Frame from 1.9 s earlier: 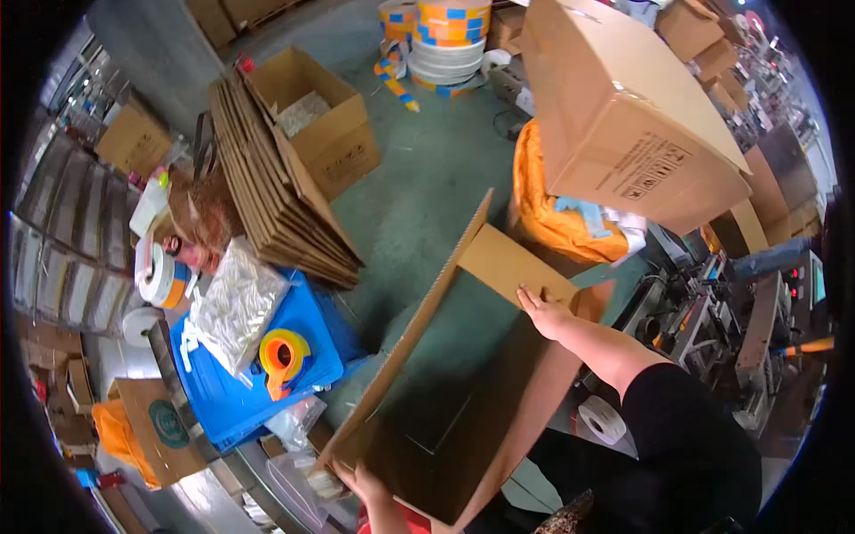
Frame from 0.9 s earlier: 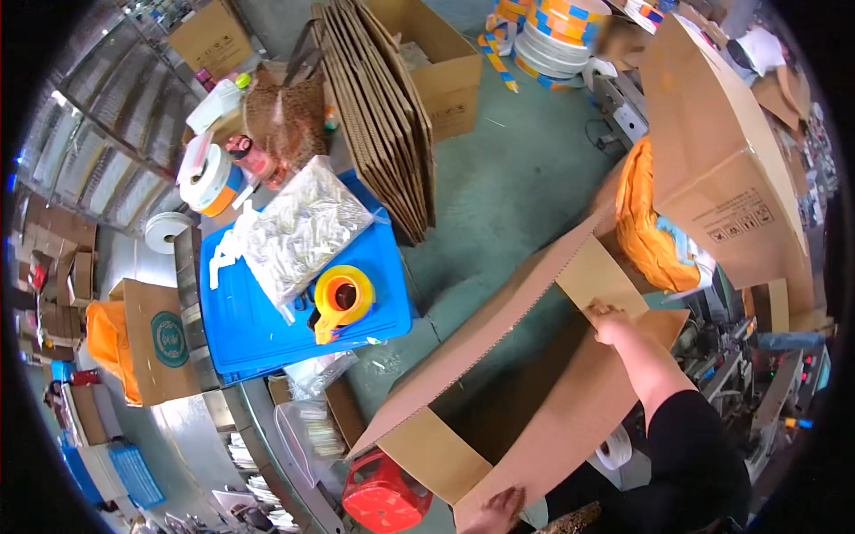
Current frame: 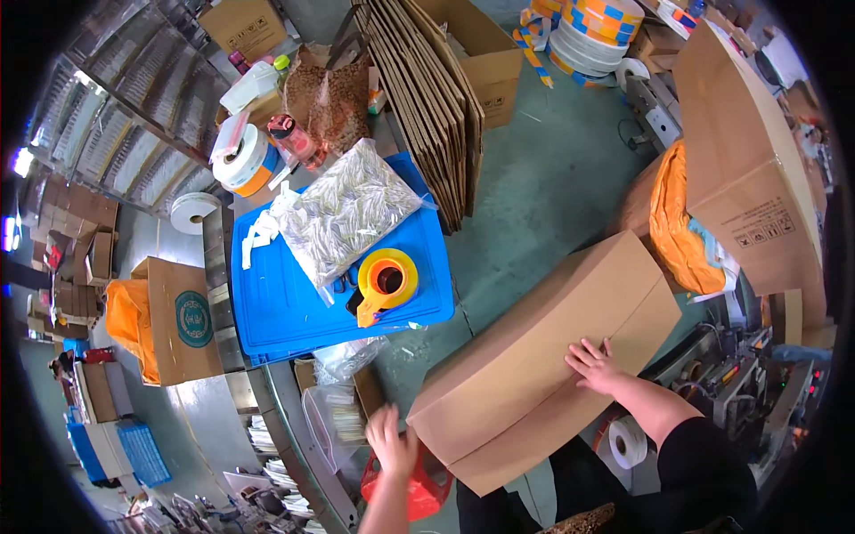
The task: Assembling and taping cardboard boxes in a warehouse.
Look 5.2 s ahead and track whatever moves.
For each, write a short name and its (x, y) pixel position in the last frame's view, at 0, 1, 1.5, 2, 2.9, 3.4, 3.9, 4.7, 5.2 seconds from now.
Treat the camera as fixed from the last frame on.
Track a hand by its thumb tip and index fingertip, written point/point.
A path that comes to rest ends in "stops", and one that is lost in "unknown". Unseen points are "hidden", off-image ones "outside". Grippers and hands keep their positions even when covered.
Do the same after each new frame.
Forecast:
long brown cardboard box: (545, 360) (607, 375) (578, 355) (574, 351) (594, 341) (594, 341) (594, 341) (588, 354) (585, 356)
orange and blue tape dispenser: (383, 283) (579, 384) (587, 381) (573, 408) (538, 388) (552, 397) (571, 408) (539, 387) (640, 459)
left hand: (412, 426)/(397, 409) (525, 409)/(514, 338) (528, 412)/(537, 390) (527, 408)/(536, 389) (558, 336)/(560, 342) (492, 264)/(490, 269) (531, 333)/(519, 314) (514, 424)/(523, 378) (519, 419)/(523, 375)
right hand: (581, 386)/(569, 358) (608, 441)/(627, 391) (617, 394)/(615, 382) (611, 417)/(605, 398) (581, 396)/(576, 389) (588, 397)/(587, 394) (594, 410)/(602, 407) (584, 395)/(586, 390) (650, 462)/(654, 460)

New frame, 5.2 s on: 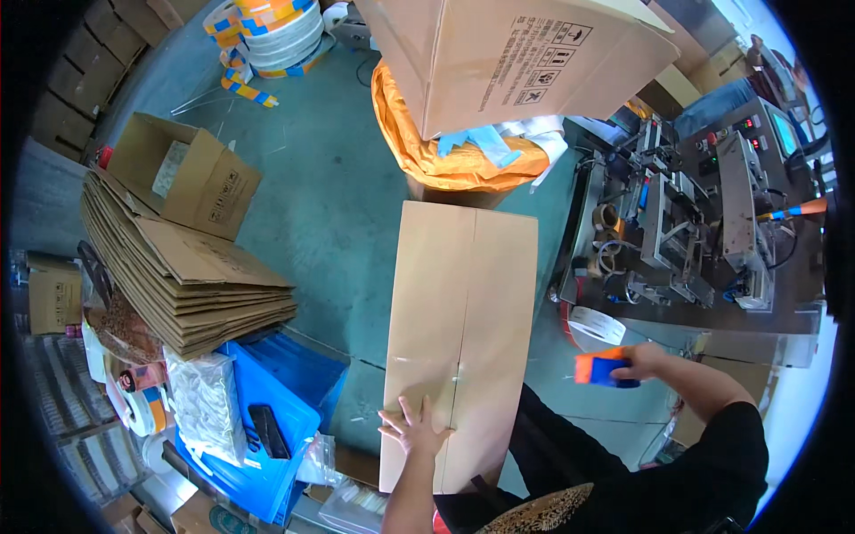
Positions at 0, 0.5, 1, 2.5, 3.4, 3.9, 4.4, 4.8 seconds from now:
long brown cardboard box: (460, 344) (458, 342) (460, 333) (449, 367) (440, 390) (440, 390) (440, 390) (461, 381)
orange and blue tape dispenser: (607, 368) (543, 367) (538, 380) (558, 435) (585, 467) (594, 462) (605, 457) (584, 452)
left hand: (456, 429)/(426, 396) (456, 435)/(424, 403) (488, 390)/(472, 359) (505, 476)/(484, 459) (370, 477)/(370, 477) (417, 443)/(419, 441) (391, 457)/(372, 454) (475, 459)/(483, 441)
right hand: (614, 376)/(623, 360) (519, 362)/(532, 360) (533, 359)/(540, 368) (579, 464)/(577, 441) (592, 494)/(597, 472) (604, 485)/(607, 466) (608, 479)/(605, 459) (596, 471)/(595, 451)

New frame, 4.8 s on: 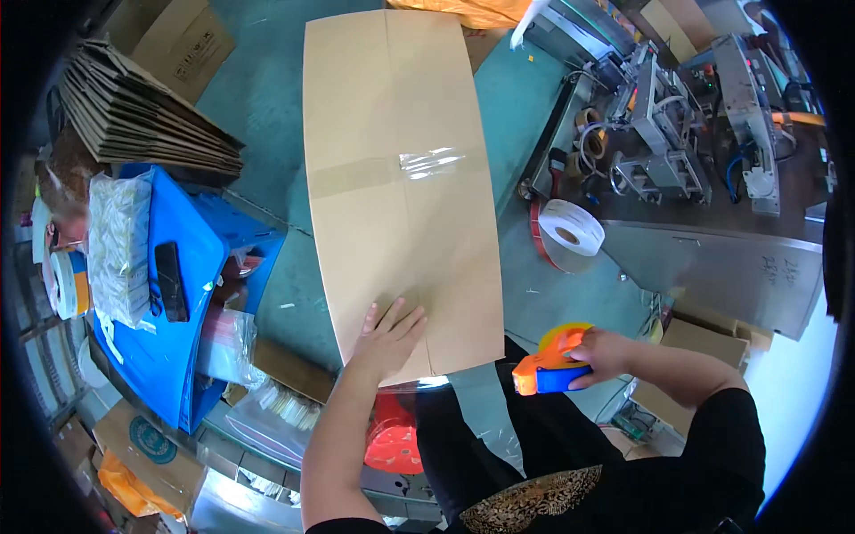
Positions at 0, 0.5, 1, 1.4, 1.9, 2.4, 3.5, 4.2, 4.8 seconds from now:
long brown cardboard box: (402, 198) (404, 194) (404, 195) (405, 194) (406, 190) (399, 200) (399, 200) (361, 226) (375, 220)
orange and blue tape dispenser: (554, 364) (599, 341) (599, 340) (555, 334) (519, 324) (438, 238) (387, 230) (387, 230) (341, 275)
left hand: (414, 347)/(427, 321) (411, 352)/(427, 331) (428, 380)/(434, 332) (429, 382)/(437, 331) (425, 370)/(437, 328) (411, 371)/(433, 329) (351, 376)/(359, 358) (244, 386)/(256, 366) (271, 372)/(257, 361)
right hand: (577, 386)/(573, 357) (613, 359)/(608, 334) (610, 356)/(613, 332) (549, 345)/(564, 340) (501, 325)/(506, 327) (472, 314)/(470, 275) (509, 326)/(496, 329) (393, 402)/(378, 423) (330, 328)/(336, 297)

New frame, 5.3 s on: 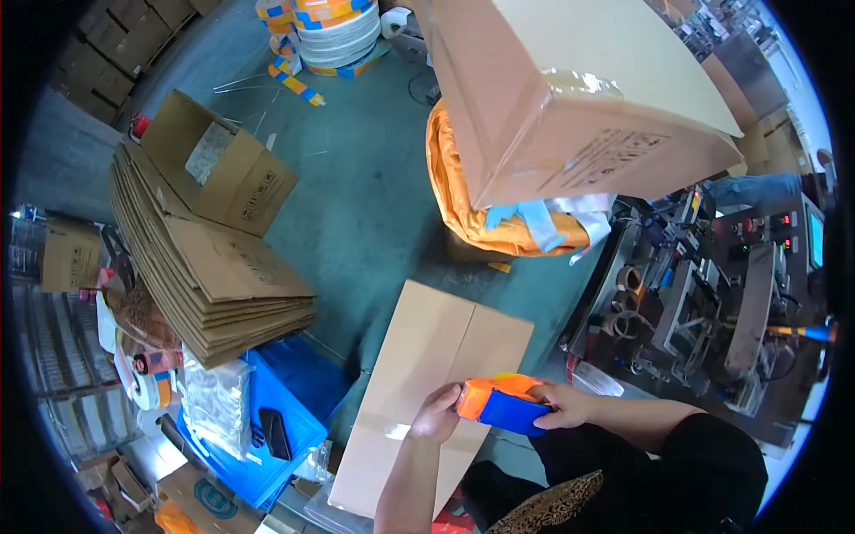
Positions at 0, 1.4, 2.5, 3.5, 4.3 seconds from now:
long brown cardboard box: (427, 394) (427, 394) (448, 391) hidden (439, 391)
orange and blue tape dispenser: (505, 403) (619, 371) (610, 397) (602, 386) (539, 358)
left hand: (453, 384)/(477, 381) (393, 268)/(395, 272) (432, 289)/(446, 296) unknown
right hand: (536, 425)/(528, 405) (628, 373)/(632, 362) (619, 397)/(629, 393) (609, 382)/(621, 380) (539, 350)/(548, 357)

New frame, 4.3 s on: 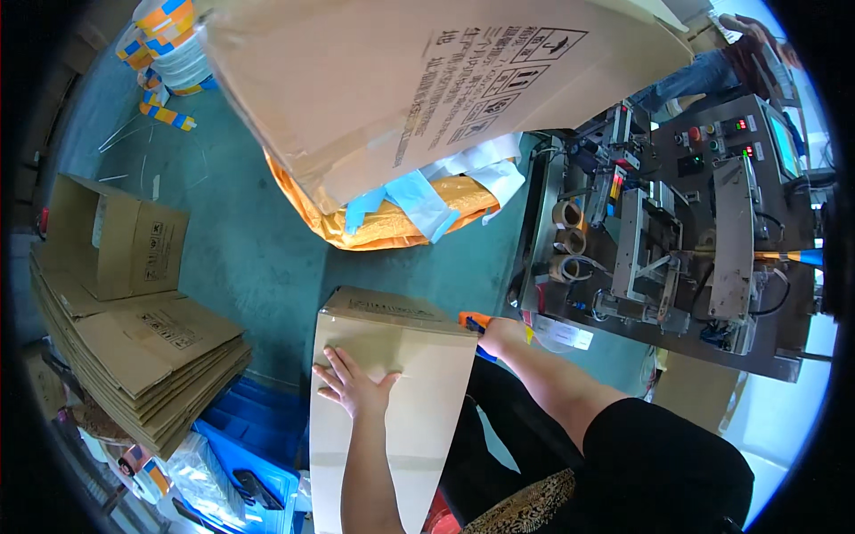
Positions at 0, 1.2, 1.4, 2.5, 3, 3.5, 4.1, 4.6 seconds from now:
long brown cardboard box: (390, 400) (378, 395) (380, 396) (352, 409) (377, 433) stops
orange and blue tape dispenser: (486, 332) (485, 336) (482, 335) (455, 369) (489, 375) (404, 486) (376, 472) (387, 453)
left hand: (398, 378)/(335, 349) (391, 375)/(382, 323) (394, 376)/(386, 327) (446, 353)/(429, 341) (395, 386)/(430, 357) (386, 494)/(388, 490) outside (383, 493)/(380, 493)
right hand: (479, 333)/(492, 336) (459, 353)/(450, 322) (452, 353)/(438, 321) (435, 345)/(436, 335) (529, 395)/(514, 368) (415, 497)/(403, 470) (389, 488)/(375, 462) (406, 469)/(383, 449)

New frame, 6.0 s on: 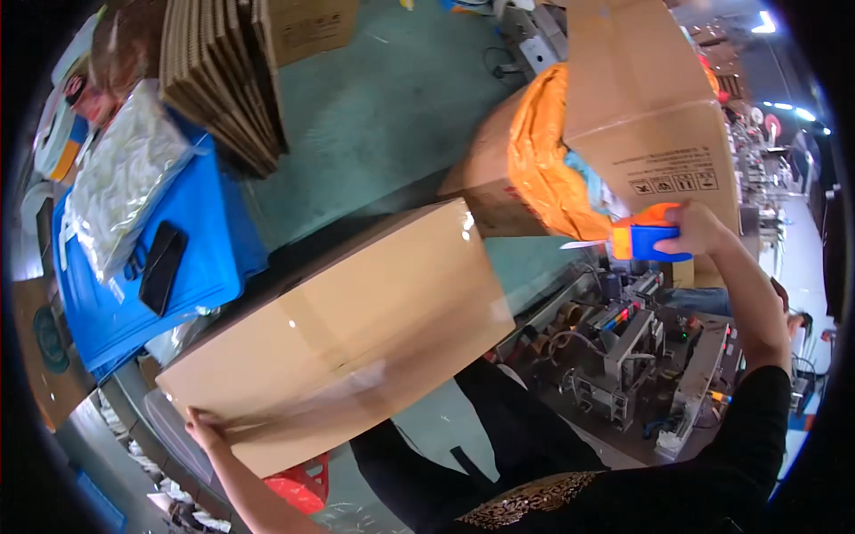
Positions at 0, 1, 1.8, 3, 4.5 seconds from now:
long brown cardboard box: (350, 340) (359, 341) (351, 340) (343, 348) (352, 404)
orange and blue tape dispenser: (651, 235) (589, 246) (515, 270) (543, 299) (417, 471)
left hand: (188, 404)/(196, 411) (185, 403)/(189, 410) (196, 406)/(180, 425) (148, 354)/(176, 363) (373, 466)/(385, 460)
right hand: (662, 249)/(672, 227) (589, 256)/(606, 242) (513, 275)/(515, 272) (540, 286)/(533, 285) (439, 489)/(439, 463)

